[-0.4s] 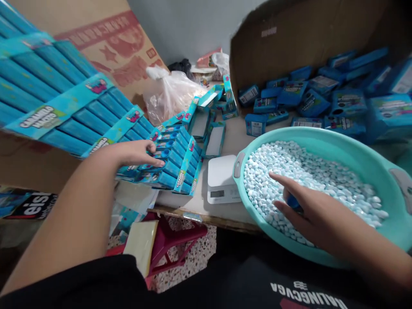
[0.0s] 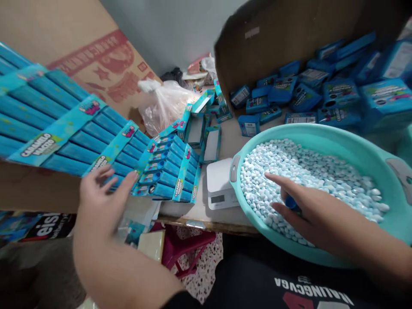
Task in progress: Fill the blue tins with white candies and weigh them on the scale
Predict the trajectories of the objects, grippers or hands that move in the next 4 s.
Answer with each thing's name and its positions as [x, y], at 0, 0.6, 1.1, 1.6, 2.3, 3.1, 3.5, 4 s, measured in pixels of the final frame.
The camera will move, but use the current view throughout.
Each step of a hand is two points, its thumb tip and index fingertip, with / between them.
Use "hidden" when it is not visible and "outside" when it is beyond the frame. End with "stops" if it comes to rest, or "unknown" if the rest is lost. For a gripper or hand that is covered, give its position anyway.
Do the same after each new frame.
small blue tin lid: hidden hidden [284, 195] [265, 197] [143, 190] [154, 187] [154, 188] hidden
bunch of small blue tin lids: [290, 201] [288, 207] [291, 203] [284, 201] [275, 198] [274, 199] [280, 196] [280, 200]
left hand: [145, 171]/[121, 168] [173, 186]/[139, 173] [295, 215]/[294, 209] [265, 205]/[266, 209] [147, 194]/[147, 190] [167, 191]/[157, 186] [165, 186]/[146, 186] [178, 183]/[138, 183]
right hand: [276, 203]/[266, 176] [273, 203]/[263, 180] [288, 210]/[270, 164] [274, 205]/[257, 185] [274, 204]/[263, 191] [271, 203]/[262, 191] [275, 201]/[266, 188] [280, 204]/[266, 193]

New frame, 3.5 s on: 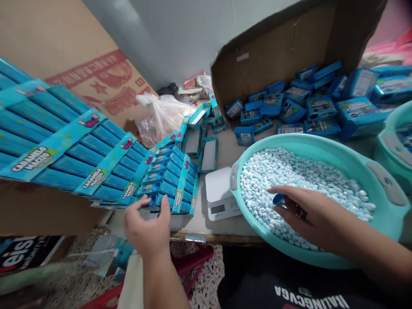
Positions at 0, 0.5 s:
left hand: [164, 197]/[145, 198] [177, 193]/[134, 195]

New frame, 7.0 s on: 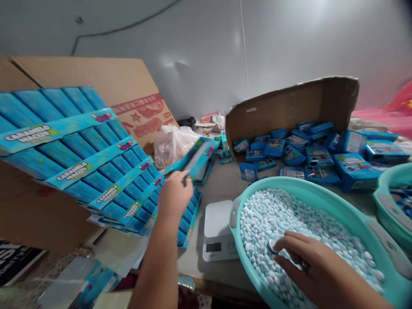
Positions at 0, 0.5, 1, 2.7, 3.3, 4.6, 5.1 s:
blue candy tin: [248, 172] [248, 172] [248, 172] [248, 172] [244, 165] [264, 195] [269, 193]
empty blue display tray: [198, 160] [183, 202] [186, 202] stops
left hand: [189, 181]/[190, 174] [190, 215]/[186, 206] [227, 244]/[227, 237] [228, 183]/[231, 176] [246, 164]/[236, 153] [271, 205]/[267, 193] [273, 204]/[269, 196]
right hand: [277, 255]/[273, 260] [275, 249]/[282, 261] [269, 254]/[273, 250] outside [292, 258]/[279, 215] [270, 209]/[273, 221] unknown

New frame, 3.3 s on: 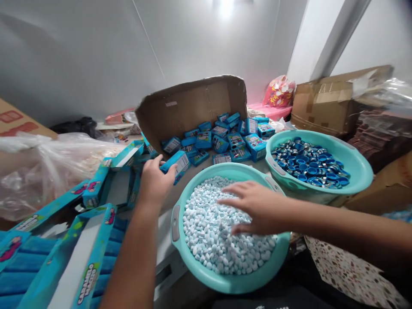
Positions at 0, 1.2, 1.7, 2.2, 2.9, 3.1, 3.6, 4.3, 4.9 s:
blue candy tin: [176, 166] [202, 188] [206, 185] [204, 191] [219, 199] [218, 200] stops
handful of white candies: hidden hidden hidden hidden [230, 175] [226, 177] [224, 180] [220, 183] [216, 186]
left hand: [176, 165]/[163, 155] [208, 196]/[203, 186] [210, 194]/[206, 188] [212, 197]/[198, 181] [221, 208]/[218, 189] [218, 209]/[217, 189] [217, 209]/[218, 190] [218, 208]/[218, 188] [219, 205]/[218, 188]
right hand: [231, 235]/[216, 203] [209, 200]/[215, 208] unknown

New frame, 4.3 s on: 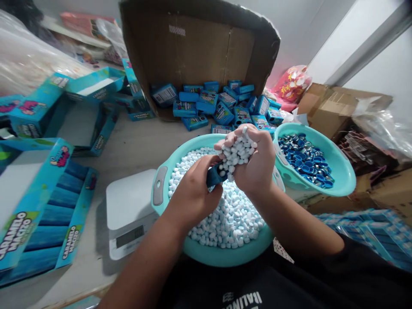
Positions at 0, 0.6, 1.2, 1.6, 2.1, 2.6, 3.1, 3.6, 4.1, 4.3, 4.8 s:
blue candy tin: [214, 175] [216, 174] [217, 176] [217, 177] [216, 174] [216, 170] [212, 176] [211, 176] [217, 168] [211, 164] [215, 169]
handful of white candies: [237, 152] [232, 155] [233, 156] [235, 160] [233, 162] hidden hidden hidden hidden hidden hidden
left hand: [217, 181]/[224, 159] [218, 178]/[224, 159] [221, 180]/[225, 165] [222, 180]/[226, 162] [221, 178]/[223, 156] [221, 178]/[223, 155] [221, 178]/[226, 158] [221, 179]/[224, 160] [223, 177]/[221, 155] [219, 173]/[215, 151] [218, 177]/[219, 154]
right hand: [248, 126]/[240, 135] [245, 118]/[240, 138] [245, 126]/[240, 143] [247, 124]/[239, 146] [244, 123]/[219, 161] [235, 159]/[228, 159] [223, 165]/[215, 171] [230, 167]/[218, 166] [244, 158]/[230, 156] [226, 176]/[224, 168] [229, 184]/[230, 184]

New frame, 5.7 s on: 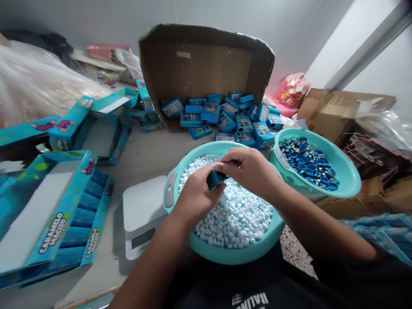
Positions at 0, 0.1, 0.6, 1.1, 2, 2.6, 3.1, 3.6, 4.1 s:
blue candy tin: [216, 178] [215, 178] [215, 177] [221, 175] [218, 176] [110, 190] [128, 195] stops
left hand: [223, 183]/[227, 169] [222, 182]/[225, 172] [222, 182]/[222, 178] [225, 183]/[225, 164] [226, 184]/[226, 166] [114, 193]/[101, 172] [48, 221]/[91, 179] [37, 219]/[98, 183] [60, 215]/[103, 182]
right hand: [213, 165]/[220, 172] [208, 162]/[216, 172] [222, 147]/[207, 168] [238, 163]/[234, 166] [238, 168]/[225, 167] [215, 226]/[206, 193] [216, 200]/[217, 200] [218, 187]/[219, 192] [216, 205]/[209, 193]

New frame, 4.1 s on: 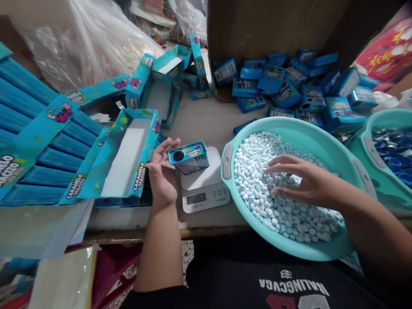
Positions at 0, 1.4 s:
blue candy tin: [189, 158] [288, 173]
left hand: [147, 162]/[171, 141] [319, 190]/[300, 165]
right hand: [273, 188]/[263, 174] [293, 171]/[290, 171]

